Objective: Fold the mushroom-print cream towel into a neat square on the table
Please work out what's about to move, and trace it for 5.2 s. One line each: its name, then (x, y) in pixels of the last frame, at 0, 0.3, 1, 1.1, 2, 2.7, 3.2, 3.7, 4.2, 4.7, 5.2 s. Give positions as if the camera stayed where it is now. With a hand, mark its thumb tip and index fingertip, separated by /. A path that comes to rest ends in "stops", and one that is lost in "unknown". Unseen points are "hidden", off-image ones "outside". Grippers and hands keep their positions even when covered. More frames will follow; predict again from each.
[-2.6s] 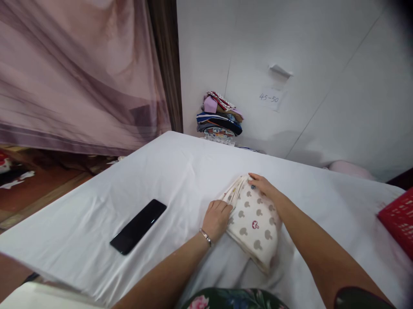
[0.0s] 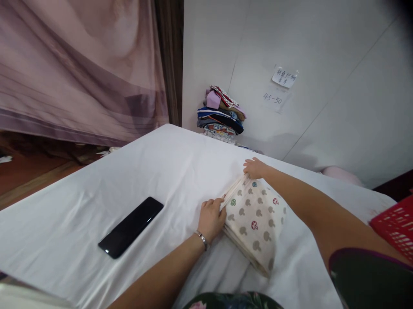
left hand: (223, 208)/(225, 202) (220, 208)/(222, 201) (221, 205)/(219, 198) (219, 205)/(217, 197) (216, 210)/(216, 211) (221, 211)/(219, 214) (223, 212)/(222, 214) (218, 211)/(219, 210) (230, 219)/(233, 211) (256, 243)/(259, 226) (249, 242)/(252, 223)
right hand: (251, 176)/(246, 177) (247, 179)/(243, 179) (236, 187)/(235, 179) (235, 186)/(235, 179) (224, 224)/(224, 201) (232, 211)/(228, 199) (228, 213)/(224, 201) (225, 217)/(221, 204) (258, 230)/(251, 220) (288, 200)/(284, 197) (286, 193)/(282, 198)

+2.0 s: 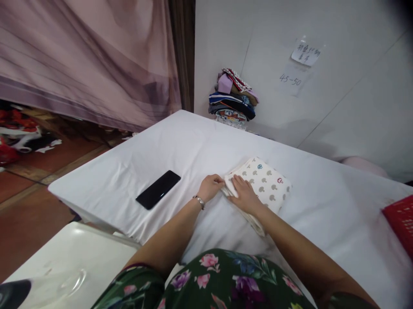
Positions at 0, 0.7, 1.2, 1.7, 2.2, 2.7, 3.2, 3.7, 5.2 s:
left hand: (223, 184)/(223, 184) (227, 185)/(226, 188) (230, 186)/(229, 188) (225, 185)/(226, 184) (235, 191)/(239, 186) (257, 209)/(261, 197) (251, 210)/(255, 196) (276, 233)/(278, 208) (245, 190)/(237, 189)
right hand: (230, 195)/(230, 177) (237, 184)/(234, 176) (234, 186)/(230, 177) (231, 189)/(228, 180) (259, 200)/(253, 193) (292, 181)/(288, 178) (291, 174)/(287, 179) (281, 178)/(281, 168) (274, 162)/(280, 157)

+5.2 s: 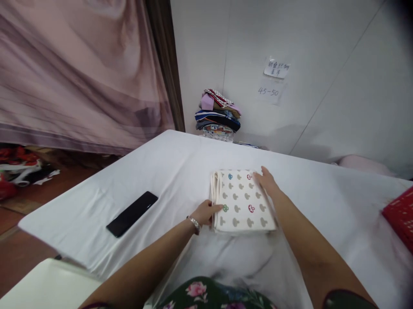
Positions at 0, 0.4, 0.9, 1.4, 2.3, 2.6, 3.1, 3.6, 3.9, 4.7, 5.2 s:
cream mushroom-print towel: (241, 201) (241, 202) (243, 208) (252, 208) (250, 207) (250, 209) (250, 209) (249, 209) (249, 207) (245, 204) (246, 203)
left hand: (223, 205)/(217, 205) (227, 205)/(218, 198) (216, 195)/(213, 185) (221, 187)/(223, 179) (217, 184)/(219, 181) (217, 185)/(219, 180) (216, 184)/(218, 182) (220, 200)/(219, 202) (223, 194)/(220, 200) (226, 199)/(221, 197) (227, 198)/(221, 196)
right hand: (255, 172)/(262, 165) (259, 198)/(267, 188) (255, 204)/(254, 193) (233, 226)/(231, 207) (229, 240)/(225, 217) (229, 242)/(225, 219) (233, 241)/(225, 222) (235, 239)/(224, 225) (232, 242)/(223, 227) (291, 217)/(287, 215) (280, 210)/(282, 205)

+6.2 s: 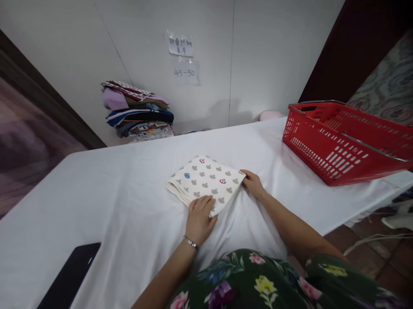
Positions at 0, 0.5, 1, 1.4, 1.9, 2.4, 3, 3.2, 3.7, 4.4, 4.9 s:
left hand: (214, 215)/(216, 202) (216, 220)/(219, 202) (214, 213)/(219, 206) (214, 212)/(218, 204) (219, 221)/(217, 205) (214, 222)/(212, 224) (214, 214)/(217, 221) (218, 219)/(217, 223) (213, 215)/(214, 212) (211, 219)/(212, 217) (173, 195)/(171, 192)
right hand: (242, 179)/(239, 171) (241, 179)/(238, 171) (244, 181)/(239, 171) (244, 180)/(240, 172) (245, 185)/(239, 174) (218, 218)/(212, 213) (216, 208)/(210, 205) (217, 202)/(213, 200) (217, 202)/(213, 199) (222, 216)/(210, 209) (220, 220)/(205, 218)

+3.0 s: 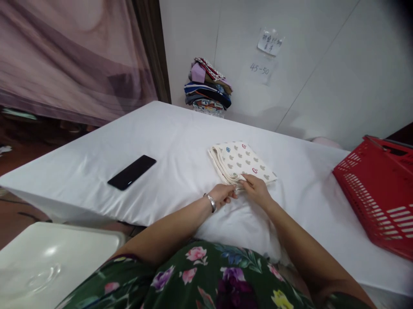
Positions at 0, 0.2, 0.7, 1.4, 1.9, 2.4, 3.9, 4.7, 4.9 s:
left hand: (236, 186)/(236, 193) (237, 192)/(235, 195) (236, 186)/(236, 186) (231, 189)/(232, 189) (212, 155)/(210, 154) (210, 148)/(212, 147) (232, 161)/(228, 152) (230, 156)/(225, 147) (230, 156)/(225, 147)
right hand: (242, 181)/(237, 178) (246, 177)/(241, 176) (245, 177)/(241, 175) (242, 192)/(236, 181) (239, 194)/(228, 184) (236, 196)/(227, 182) (239, 167)/(235, 158) (236, 153)/(238, 147) (230, 148)/(231, 142)

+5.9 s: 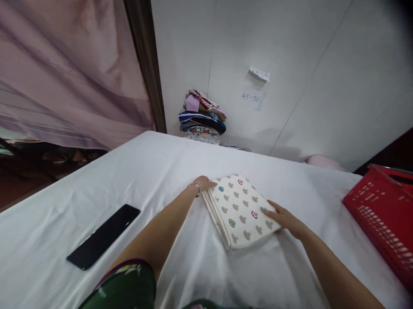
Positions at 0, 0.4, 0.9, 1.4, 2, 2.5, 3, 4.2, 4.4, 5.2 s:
cream mushroom-print towel: (241, 210) (246, 205) (242, 198) (244, 200) (244, 200) (244, 202) (246, 208) (244, 205) stops
left hand: (217, 184)/(210, 185) (219, 197)/(210, 200) (220, 200)/(210, 203) (221, 200)/(211, 199) (221, 200)/(211, 198) (223, 198)/(213, 203) (224, 203)/(213, 202) (236, 198)/(230, 186) (218, 184)/(220, 179) (223, 178)/(225, 173)
right hand: (266, 209)/(266, 200) (267, 187)/(270, 177) (277, 203)/(278, 199) (275, 217)/(277, 229) (270, 224)/(277, 235) (267, 225)/(270, 234) (272, 227)/(278, 233) (230, 194)/(231, 183) (229, 193)/(231, 183) unknown

